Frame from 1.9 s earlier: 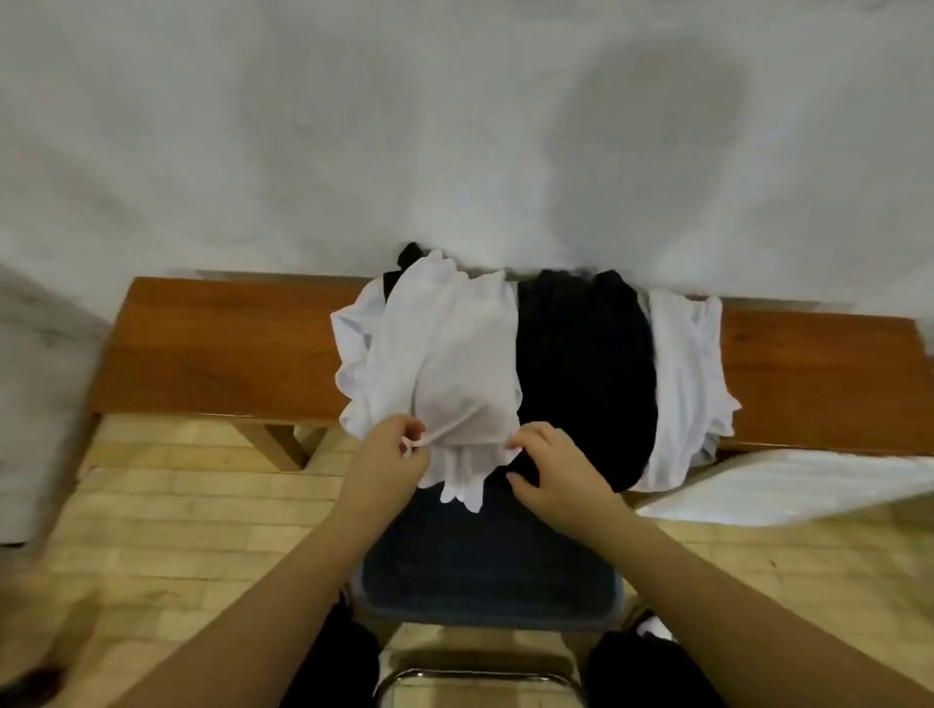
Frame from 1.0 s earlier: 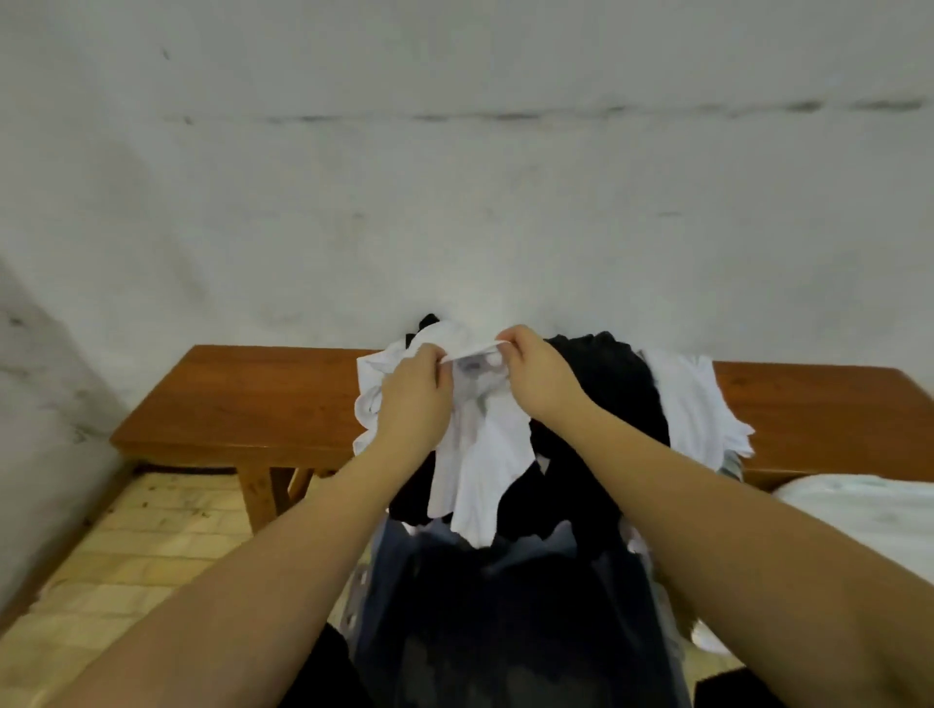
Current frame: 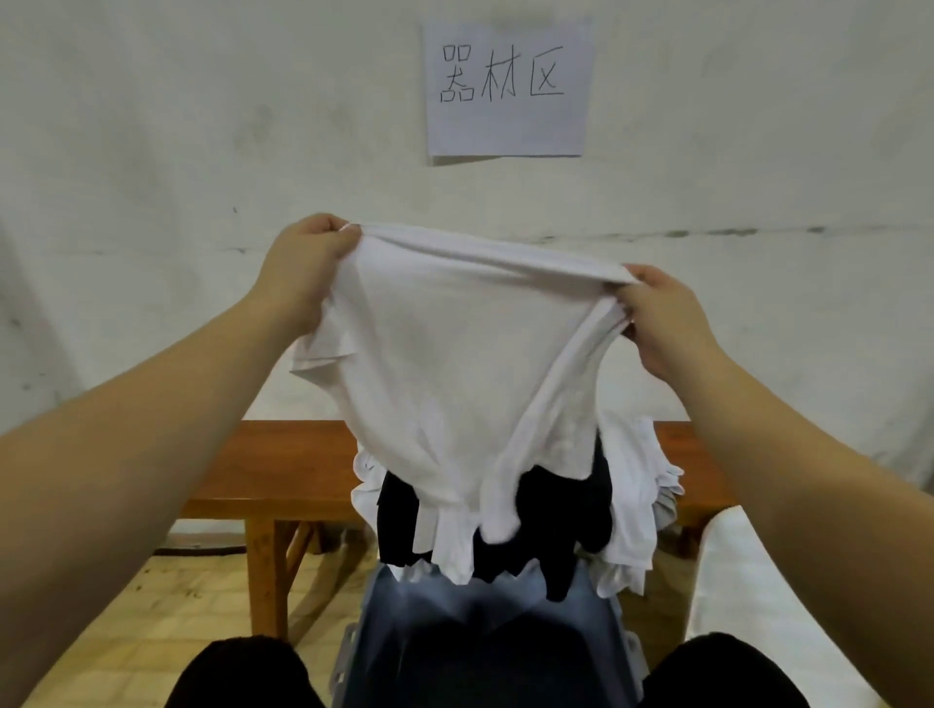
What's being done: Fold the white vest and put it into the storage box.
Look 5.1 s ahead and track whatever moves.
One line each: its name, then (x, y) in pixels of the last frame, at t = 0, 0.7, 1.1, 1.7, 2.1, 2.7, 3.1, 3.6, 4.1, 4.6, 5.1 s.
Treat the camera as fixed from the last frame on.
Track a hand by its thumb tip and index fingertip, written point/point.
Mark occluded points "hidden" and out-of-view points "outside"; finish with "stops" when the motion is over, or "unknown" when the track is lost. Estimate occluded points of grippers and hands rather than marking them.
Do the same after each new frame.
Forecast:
white vest: (467, 358) (500, 485) (492, 478) (463, 492) (505, 506) (501, 468) (472, 477) (471, 476) (472, 463) (456, 484) (444, 500)
left hand: (358, 232)/(357, 249) (538, 399)/(521, 393) (474, 391)/(493, 391) (439, 390)/(452, 398) (464, 393)/(466, 415) (459, 370)/(469, 369) (402, 323)/(401, 312) (395, 307)/(403, 301) (421, 295)/(428, 301) (458, 323)/(461, 332) (398, 320)/(405, 328)
right hand: (611, 296)/(598, 284) (491, 336)/(486, 341) (483, 419)/(491, 397) (532, 515)/(525, 509) (532, 350)/(521, 365) (533, 318)/(513, 344) (575, 330)/(580, 341) (569, 352)/(553, 333) (530, 298)/(523, 307) (488, 449)/(469, 420) (512, 545)/(530, 552)

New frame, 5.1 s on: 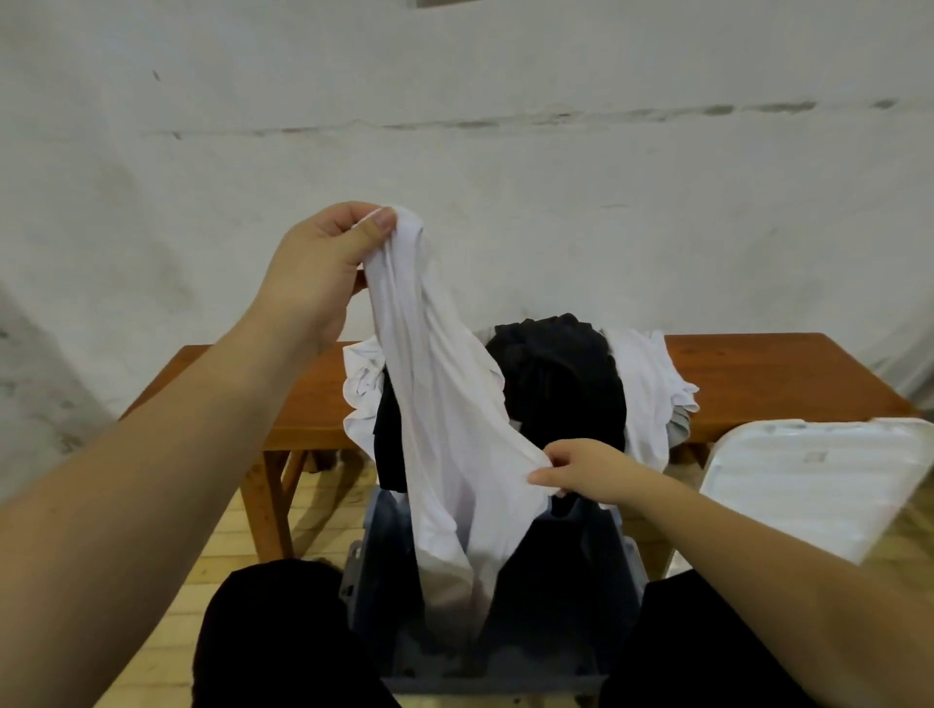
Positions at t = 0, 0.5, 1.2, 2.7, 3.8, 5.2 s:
white vest: (455, 438) (465, 439) (487, 448) (494, 401) (484, 407) (520, 413)
left hand: (390, 216)/(399, 227) (383, 228)/(392, 238) (455, 227)/(467, 251) (300, 281)/(308, 286) (304, 307)/(299, 318) (525, 220)/(554, 241)
right hand: (527, 477)/(546, 483) (554, 461)/(561, 456) (459, 369)/(453, 360) (685, 293)/(672, 302) (674, 308)/(673, 327) (492, 245)/(504, 232)

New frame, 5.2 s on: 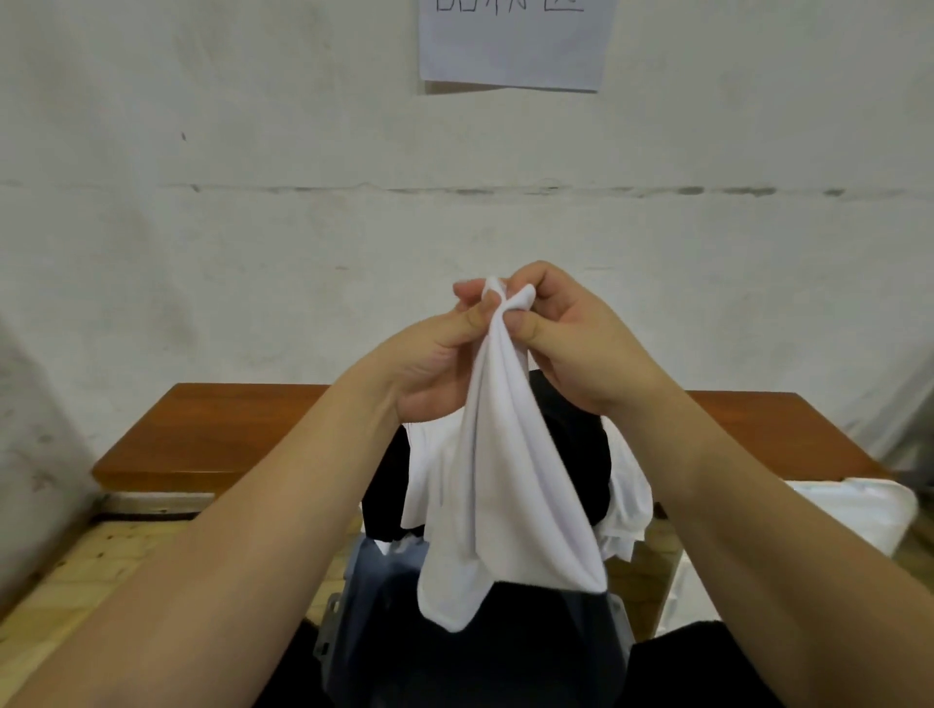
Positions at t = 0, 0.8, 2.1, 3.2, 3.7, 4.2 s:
white vest: (508, 467) (486, 411) (453, 382) (455, 444) (457, 450) (469, 508)
left hand: (515, 297)/(542, 309) (398, 351)/(411, 353) (391, 386)/(405, 385) (422, 458)/(399, 458) (433, 447)/(433, 451) (438, 484)/(444, 483)
right hand: (486, 314)/(498, 305) (557, 326)/(549, 298) (516, 392)/(507, 390) (461, 525)/(456, 523) (455, 488)/(425, 518) (511, 510)/(479, 521)

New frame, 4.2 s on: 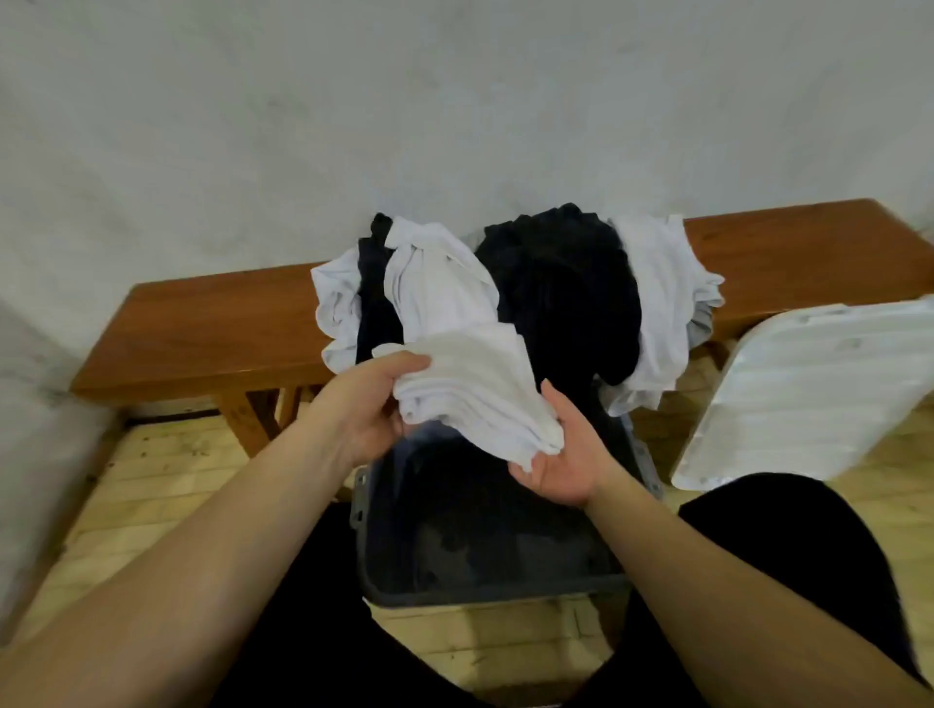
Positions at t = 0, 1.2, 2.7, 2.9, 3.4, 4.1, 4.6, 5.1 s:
white vest: (474, 387) (467, 518) (459, 546) stops
white vest: (441, 289) (441, 289) (441, 289) (441, 289) (433, 284) (391, 197) (422, 214) (543, 257)
left hand: (433, 364)/(442, 361) (423, 522)/(410, 519) (495, 373)/(492, 363) (480, 410)/(449, 370) (456, 358)/(454, 345) (245, 103)/(260, 108) outside outside
right hand: (526, 382)/(489, 396) (498, 521)/(511, 521) (549, 373)/(536, 365) (507, 353)/(484, 321) (482, 324)/(472, 333) outside/(407, 3) outside outside

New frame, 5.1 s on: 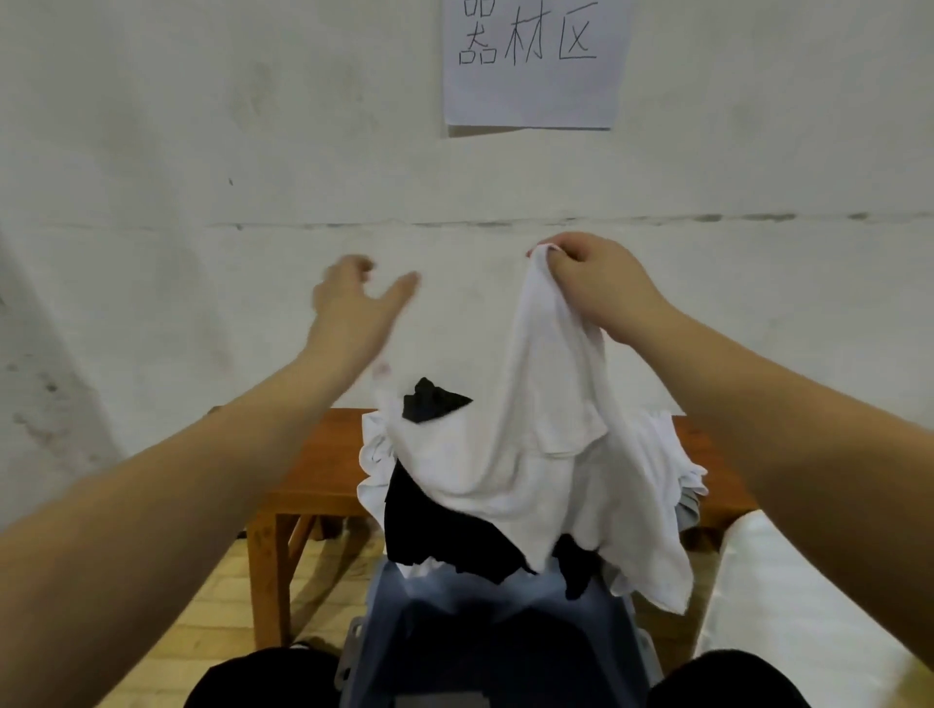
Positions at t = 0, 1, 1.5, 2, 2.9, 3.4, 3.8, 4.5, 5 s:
white vest: (547, 438) (435, 444) (442, 529) (456, 507) (487, 444) (495, 458) (460, 475) (461, 484) (483, 502)
left hand: (412, 275)/(373, 268) (354, 293)/(360, 295) (326, 342)/(329, 343) (412, 399)/(409, 405) (497, 406)/(517, 452) (383, 320)/(387, 325) (357, 285)/(357, 288) (366, 271)/(360, 281) (369, 299)/(366, 280)
right hand: (554, 245)/(528, 251) (513, 397)/(494, 400) (571, 587)/(550, 581) (502, 373)/(495, 372) (489, 268)/(476, 257) (532, 289)/(526, 286) (548, 313)/(552, 316) (558, 292)/(571, 301) (551, 300)/(572, 328)

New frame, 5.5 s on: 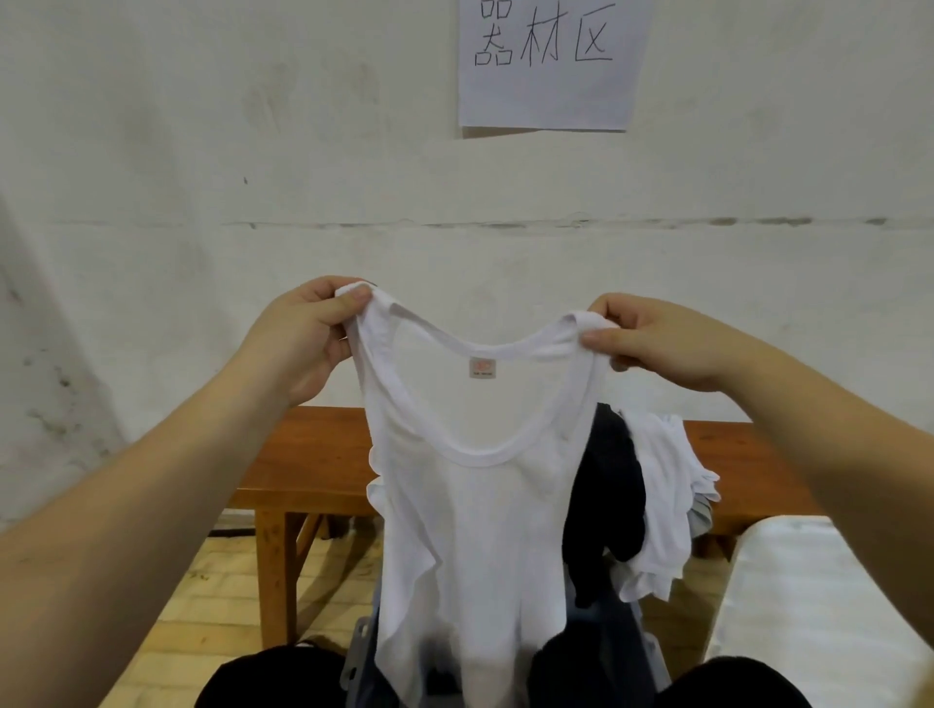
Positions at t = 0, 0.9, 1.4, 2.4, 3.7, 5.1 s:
white vest: (479, 504) (468, 490) (471, 512) (512, 534) (562, 537) (492, 497)
left hand: (366, 291)/(379, 292) (447, 293)/(460, 293) (400, 282)/(408, 280) (508, 478)/(517, 483) (506, 498)/(518, 462) (308, 389)/(331, 380)
right hand: (582, 341)/(589, 347) (488, 527)/(477, 505) (552, 471)/(562, 483) (562, 351)/(530, 354) (603, 364)/(595, 372) (677, 409)/(661, 407)

